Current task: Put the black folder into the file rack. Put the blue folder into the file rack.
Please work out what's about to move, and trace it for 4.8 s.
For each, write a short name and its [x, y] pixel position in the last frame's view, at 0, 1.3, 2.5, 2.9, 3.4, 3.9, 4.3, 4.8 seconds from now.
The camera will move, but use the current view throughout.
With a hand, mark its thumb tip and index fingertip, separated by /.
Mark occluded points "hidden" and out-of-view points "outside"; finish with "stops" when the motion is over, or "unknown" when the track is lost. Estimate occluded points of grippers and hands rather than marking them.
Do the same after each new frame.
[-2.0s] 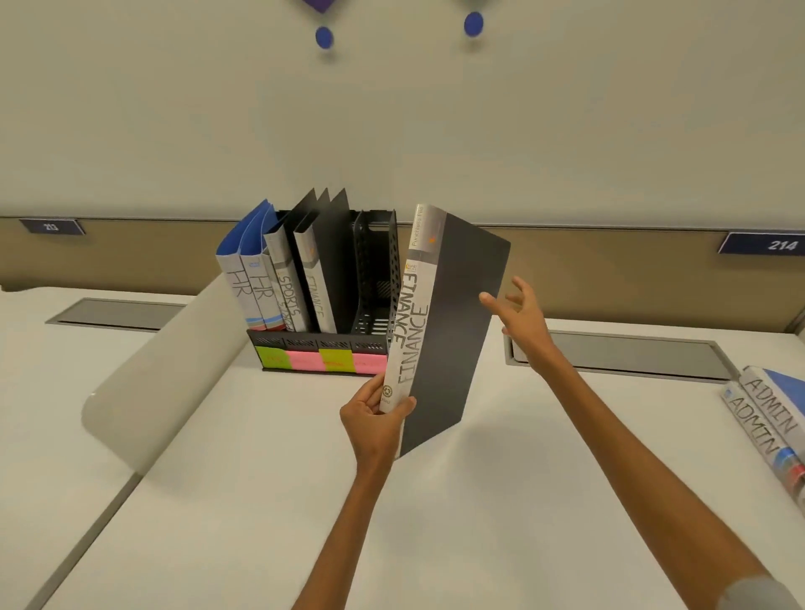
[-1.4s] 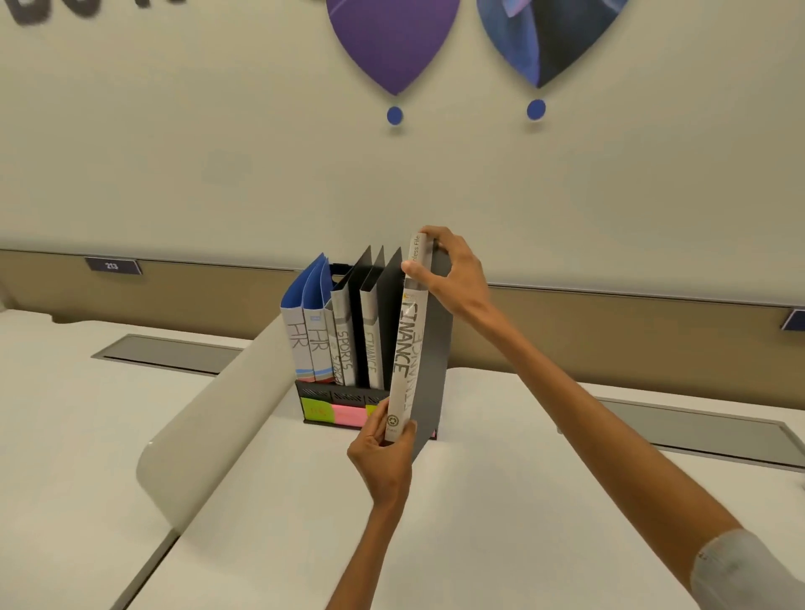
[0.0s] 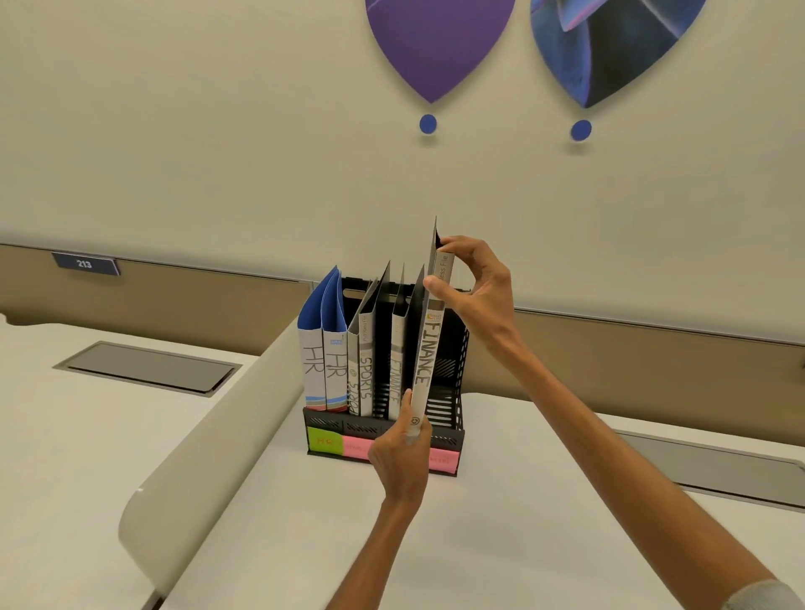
black FINANCE folder: [430, 333] [415, 321] [413, 348] stops
left hand: [427, 422]/[405, 390] [396, 412]/[383, 416] [405, 444]/[375, 418] [434, 472]/[404, 438] [516, 534]/[493, 500] [691, 584]/[679, 569] outside outside
right hand: [428, 279]/[441, 252] [410, 262]/[424, 242] [412, 362]/[427, 324] [461, 416]/[478, 388] [578, 509]/[588, 489] outside outside outside

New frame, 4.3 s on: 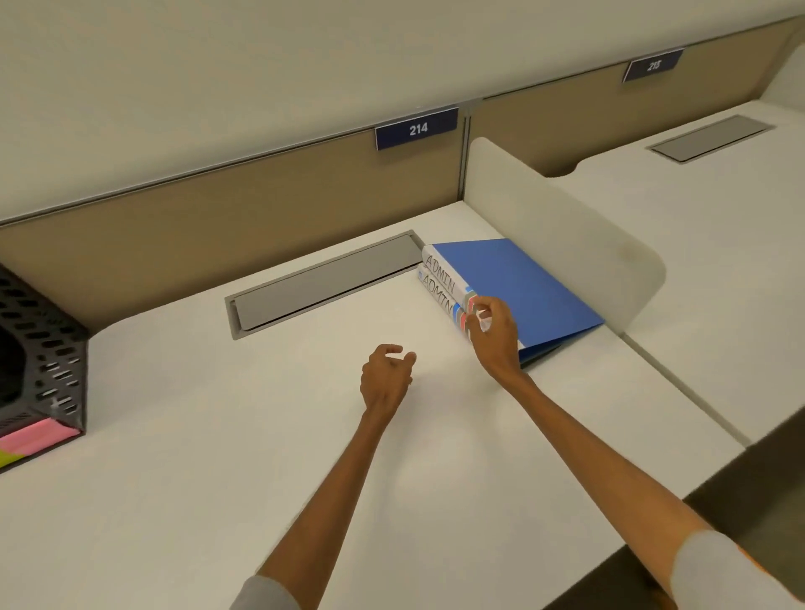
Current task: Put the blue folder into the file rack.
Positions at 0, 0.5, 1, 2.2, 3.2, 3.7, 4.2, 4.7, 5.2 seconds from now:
blue ADMIN folder: [506, 293] [506, 293] [497, 297] [175, 292] outside outside outside outside outside
left hand: [411, 355]/[402, 352] [494, 314]/[468, 337] [492, 341]/[477, 344] [154, 407]/[121, 397] outside outside outside outside outside
right hand: [468, 314]/[475, 304] [527, 315]/[538, 306] [504, 328]/[517, 320] [119, 328]/[146, 306] outside outside outside outside outside

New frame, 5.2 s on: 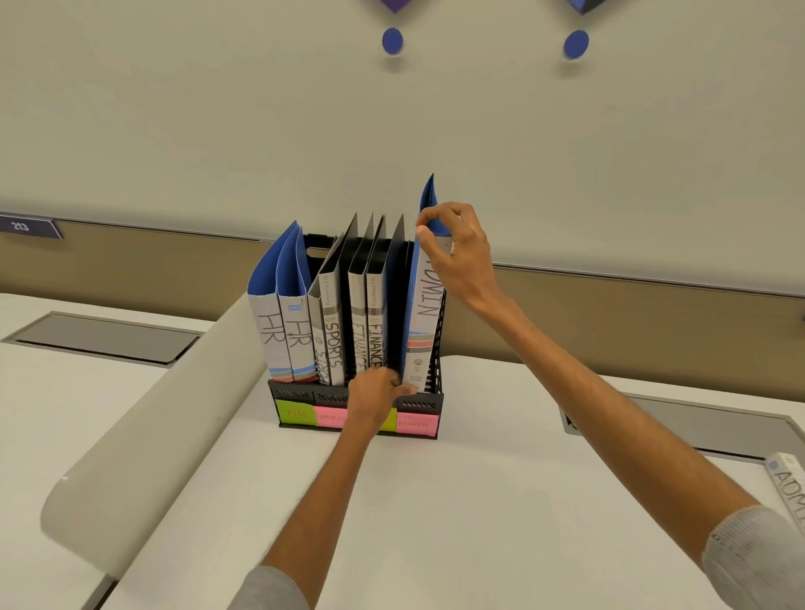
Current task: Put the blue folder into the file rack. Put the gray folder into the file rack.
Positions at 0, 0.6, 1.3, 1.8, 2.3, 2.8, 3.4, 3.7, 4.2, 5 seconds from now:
blue ADMIN folder: [424, 296] [425, 296] [424, 299] [422, 301] [423, 327] [423, 327] [415, 328] [414, 328] [412, 335] [412, 335]
left hand: [415, 386]/[389, 394] [426, 390]/[403, 373] [427, 385]/[403, 393] [420, 391]/[396, 377] [426, 393]/[398, 380] [437, 384]/[402, 387] [426, 384]/[392, 355] [423, 385]/[396, 382] [421, 394]/[390, 369] [526, 457]/[510, 439]
right hand: [422, 228]/[418, 225] [419, 240]/[418, 236] [423, 247]/[412, 243] [421, 242]/[406, 243] [422, 290]/[406, 289] [414, 294]/[405, 289] [406, 297]/[402, 292] [404, 295]/[397, 286] [422, 306]/[414, 289] [619, 382]/[604, 365]

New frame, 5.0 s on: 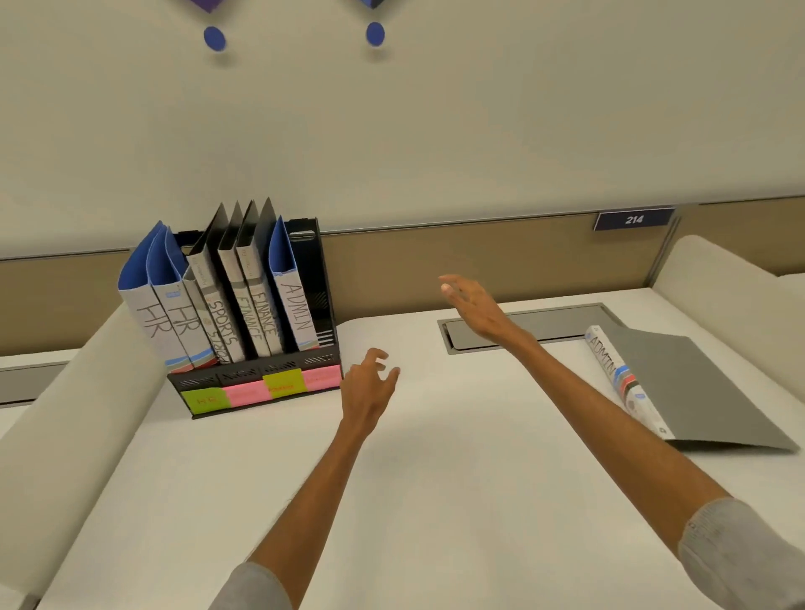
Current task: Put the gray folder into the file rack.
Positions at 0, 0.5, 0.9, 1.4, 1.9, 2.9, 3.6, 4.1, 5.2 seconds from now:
gray ADMIN folder: [679, 387] [679, 387] [679, 387] [679, 387] [688, 388] [677, 338] [595, 298] [497, 302] [325, 255]
left hand: [399, 367]/[386, 358] [505, 381]/[502, 384] [588, 389]/[554, 382] [659, 405]/[608, 404] [673, 428]/[631, 415] [651, 367]/[593, 334] [567, 356]/[545, 319] [475, 385]/[457, 340] [349, 349]/[311, 314]
right hand: [444, 288]/[438, 281] [588, 321]/[581, 325] [664, 348]/[659, 352] [685, 386]/[689, 382] [676, 413]/[681, 398] [679, 335]/[671, 324] [644, 221]/[626, 221] [525, 208]/[523, 223] [307, 156]/[300, 160]

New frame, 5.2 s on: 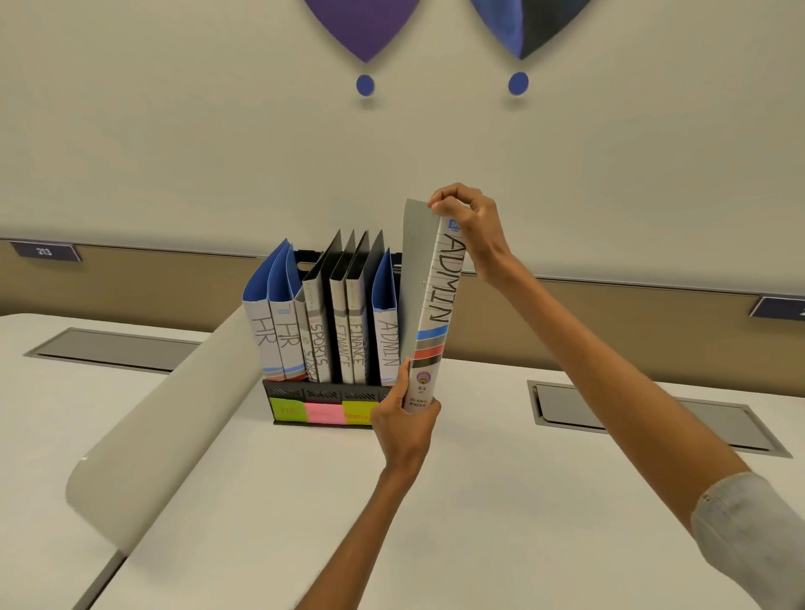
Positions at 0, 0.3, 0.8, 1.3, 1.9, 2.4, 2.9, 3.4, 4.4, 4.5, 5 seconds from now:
gray ADMIN folder: [431, 306] [418, 297] [416, 308] [413, 303] [415, 293] [414, 294] [413, 290] [407, 291] [408, 291] [408, 294] [402, 299]
left hand: [435, 404]/[403, 359] [432, 385]/[399, 348] [421, 383]/[397, 378] [423, 388]/[379, 380] [416, 381]/[376, 386] [418, 384]/[377, 383] [409, 379]/[379, 382] [427, 381]/[377, 384] [413, 379]/[371, 372] [413, 378]/[373, 370] [403, 377]/[375, 365]
right hand: [436, 209]/[428, 213] [414, 220]/[402, 219] [410, 230]/[408, 232] [409, 232]/[407, 232] [414, 234]/[411, 232] [415, 233]/[413, 230] [416, 234]/[413, 231] [400, 236]/[400, 237] [413, 244]/[408, 241] [409, 250]/[403, 245] [399, 249]/[383, 251]

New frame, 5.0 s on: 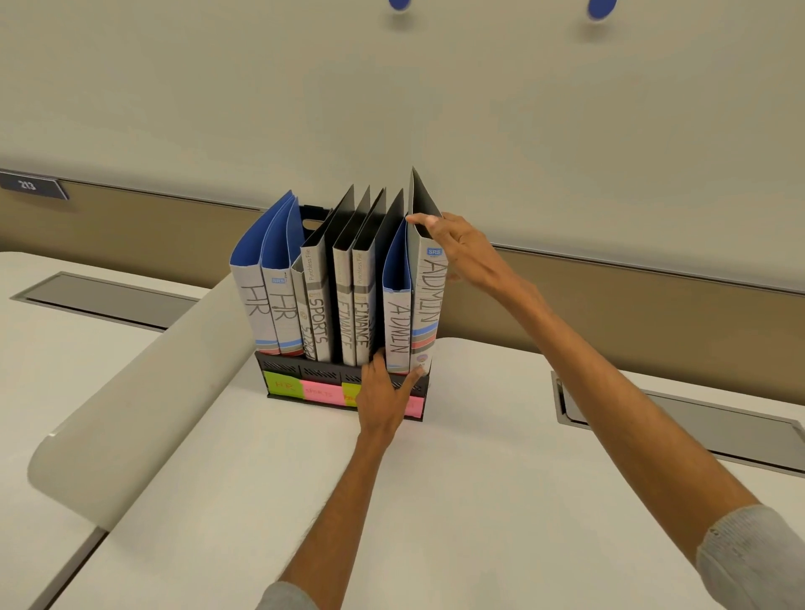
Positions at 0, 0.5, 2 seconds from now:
gray ADMIN folder: [426, 279] [426, 281] [425, 307]
left hand: [419, 366]/[387, 347] [415, 374]/[385, 347] [411, 388]/[382, 347]
right hand: [429, 217]/[408, 217] [431, 224]/[406, 219] [433, 286]/[430, 255]

